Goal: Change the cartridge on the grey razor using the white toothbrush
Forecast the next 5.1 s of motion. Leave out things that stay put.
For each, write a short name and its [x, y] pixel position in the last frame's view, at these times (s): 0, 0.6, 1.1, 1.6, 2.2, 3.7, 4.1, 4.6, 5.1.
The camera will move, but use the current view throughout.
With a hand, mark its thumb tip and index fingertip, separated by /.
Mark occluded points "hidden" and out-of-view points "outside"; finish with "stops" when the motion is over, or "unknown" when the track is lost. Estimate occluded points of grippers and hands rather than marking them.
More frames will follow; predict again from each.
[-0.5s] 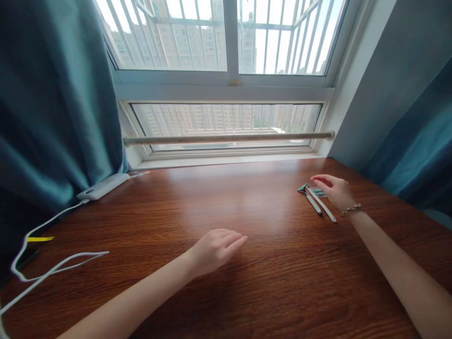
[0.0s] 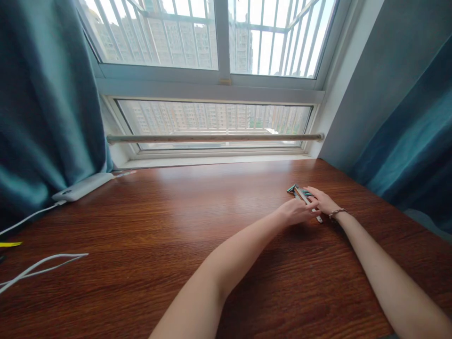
grey razor handle: [299, 200] [275, 203] [221, 212] [218, 207] [219, 208] [231, 221] [217, 236] [212, 225] [214, 228]
white toothbrush: [307, 202] [280, 208] [223, 215] [221, 211] [223, 206] [216, 201] stops
dark razor cartridge: [291, 189] [271, 193] [219, 200] [216, 196] [216, 197] [236, 193] [215, 203] [230, 209] [230, 216]
clear pack of green cartridges: [309, 195] [291, 200] [245, 212] [237, 202] stops
left hand: [312, 213]/[318, 213] [283, 223]/[288, 221] [217, 230]/[230, 225] [213, 227]/[227, 216] [217, 227]/[225, 217] [213, 235]/[210, 225] [213, 220]/[222, 229] [214, 220]/[217, 228] [214, 218]/[210, 237]
right hand: [310, 196]/[303, 189] [292, 204]/[289, 198] [250, 217]/[246, 211] [235, 221]/[228, 215] [229, 227]/[222, 229] [228, 219]/[220, 220] [217, 234]/[212, 255] [227, 221]/[225, 205] [226, 225]/[223, 209]

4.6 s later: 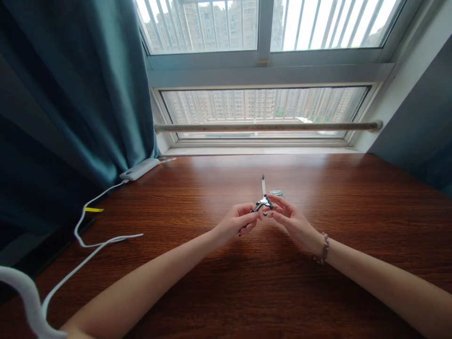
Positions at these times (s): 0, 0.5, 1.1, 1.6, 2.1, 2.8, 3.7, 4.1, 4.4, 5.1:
grey razor handle: [252, 215] [254, 218] [253, 219] [248, 216] [233, 198] [237, 202] [239, 202] [240, 194] [243, 191] [245, 195]
white toothbrush: [264, 190] [264, 190] [264, 190] [264, 190] [264, 190] [264, 190] [267, 196] [278, 182] [292, 181] [281, 187]
dark razor cartridge: [269, 202] [270, 209] [270, 210] [271, 204] [269, 203] [264, 213] [254, 212] stops
left hand: [259, 212]/[260, 220] [258, 210]/[253, 227] [258, 210]/[252, 228] [253, 204]/[253, 221] [239, 191]/[238, 192] [240, 198]/[241, 195] [243, 200]/[243, 195] [244, 197]/[244, 193] [244, 195]/[246, 196] [245, 196]/[247, 198]
right hand: [271, 214]/[267, 197] [271, 218]/[266, 201] [271, 219]/[265, 202] [273, 213]/[267, 198] [273, 208]/[267, 200] [262, 219]/[260, 207] [273, 210]/[272, 202] [278, 206]/[280, 200] [284, 202]/[287, 204] [286, 196]/[287, 200]

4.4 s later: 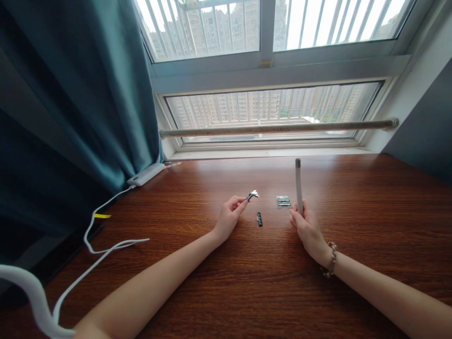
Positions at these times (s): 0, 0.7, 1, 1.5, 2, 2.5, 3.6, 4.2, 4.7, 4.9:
grey razor handle: [247, 199] [249, 202] [251, 203] [249, 206] [250, 208] [250, 214] [246, 217] stops
white toothbrush: [299, 191] [287, 196] [280, 203] [278, 198] [277, 202] [281, 196] [273, 205] [274, 205] [274, 204] [276, 202]
left hand: [248, 203]/[250, 203] [249, 204]/[252, 206] [250, 206]/[253, 207] [249, 207]/[254, 207] [249, 210]/[254, 209] [252, 212]/[255, 214] [249, 210]/[254, 215] [248, 210]/[255, 216] [247, 208]/[253, 215] [246, 207]/[253, 214]
right hand: [290, 211]/[294, 213] [293, 204]/[294, 207] [289, 211]/[295, 217] [289, 207]/[296, 216] [290, 208]/[296, 218] [290, 207]/[296, 215] [286, 214]/[291, 223] stops

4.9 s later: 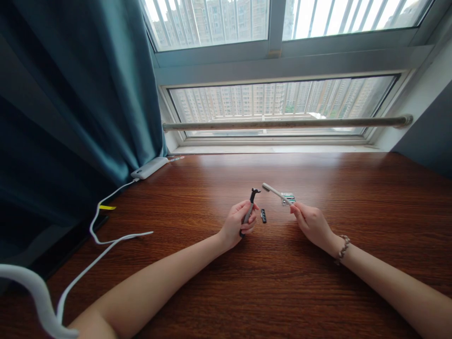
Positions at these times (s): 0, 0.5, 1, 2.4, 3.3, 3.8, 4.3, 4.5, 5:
right hand: [292, 209]/[294, 217] [289, 212]/[292, 216] [291, 211]/[292, 214] [290, 210]/[290, 218] [294, 211]/[290, 215] [296, 211]/[292, 215] [296, 210]/[292, 214] [294, 209]/[292, 208] [292, 214]/[288, 213]

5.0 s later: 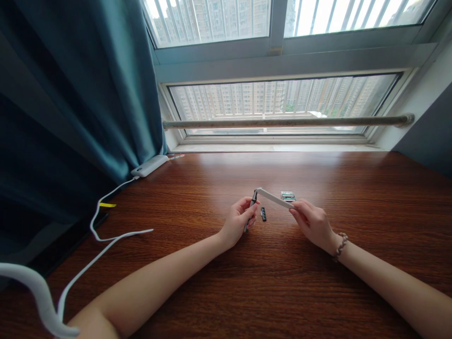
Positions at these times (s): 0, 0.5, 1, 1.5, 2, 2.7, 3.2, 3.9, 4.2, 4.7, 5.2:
grey razor handle: [251, 210] [250, 210] [247, 212] [248, 210] [249, 214] [249, 214] [247, 209] [242, 206] [244, 208] [249, 203] [249, 203]
white toothbrush: [280, 202] [280, 197] [277, 201] [278, 202] [282, 196] [280, 199] [283, 195] [287, 193] [281, 200] [272, 221] [245, 216]
left hand: [258, 205]/[258, 205] [252, 201]/[261, 203] [251, 203]/[257, 207] [251, 206]/[253, 212] [252, 205]/[254, 213] [252, 204]/[253, 206] [250, 199]/[250, 203] [247, 199]/[244, 191] [247, 200]/[246, 193] [267, 208]/[269, 211] [252, 197]/[252, 203]
right hand: [292, 212]/[288, 211] [293, 209]/[291, 209] [292, 209]/[289, 211] [291, 211]/[288, 214] [293, 210]/[287, 212] [296, 209]/[291, 209] [295, 205]/[291, 209] [291, 205]/[289, 204] [288, 208]/[286, 210] [277, 224]/[275, 230] [267, 223]/[263, 204]

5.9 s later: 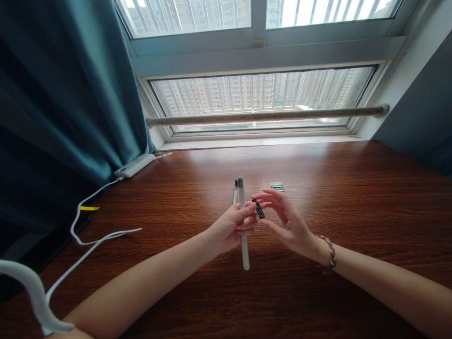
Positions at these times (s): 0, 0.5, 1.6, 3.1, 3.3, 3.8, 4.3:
white toothbrush: [243, 223] [246, 224] [247, 215] [250, 222] stops
dark razor cartridge: [258, 209] [264, 201] [274, 195] [274, 196] [275, 191] stops
left hand: [256, 205]/[258, 211] [256, 205]/[262, 216] [259, 209]/[259, 219] [262, 213]/[263, 224] stops
right hand: [263, 221]/[265, 192] [269, 211]/[262, 194] [276, 202]/[271, 188] [276, 199]/[273, 190] [278, 197]/[274, 188] stops

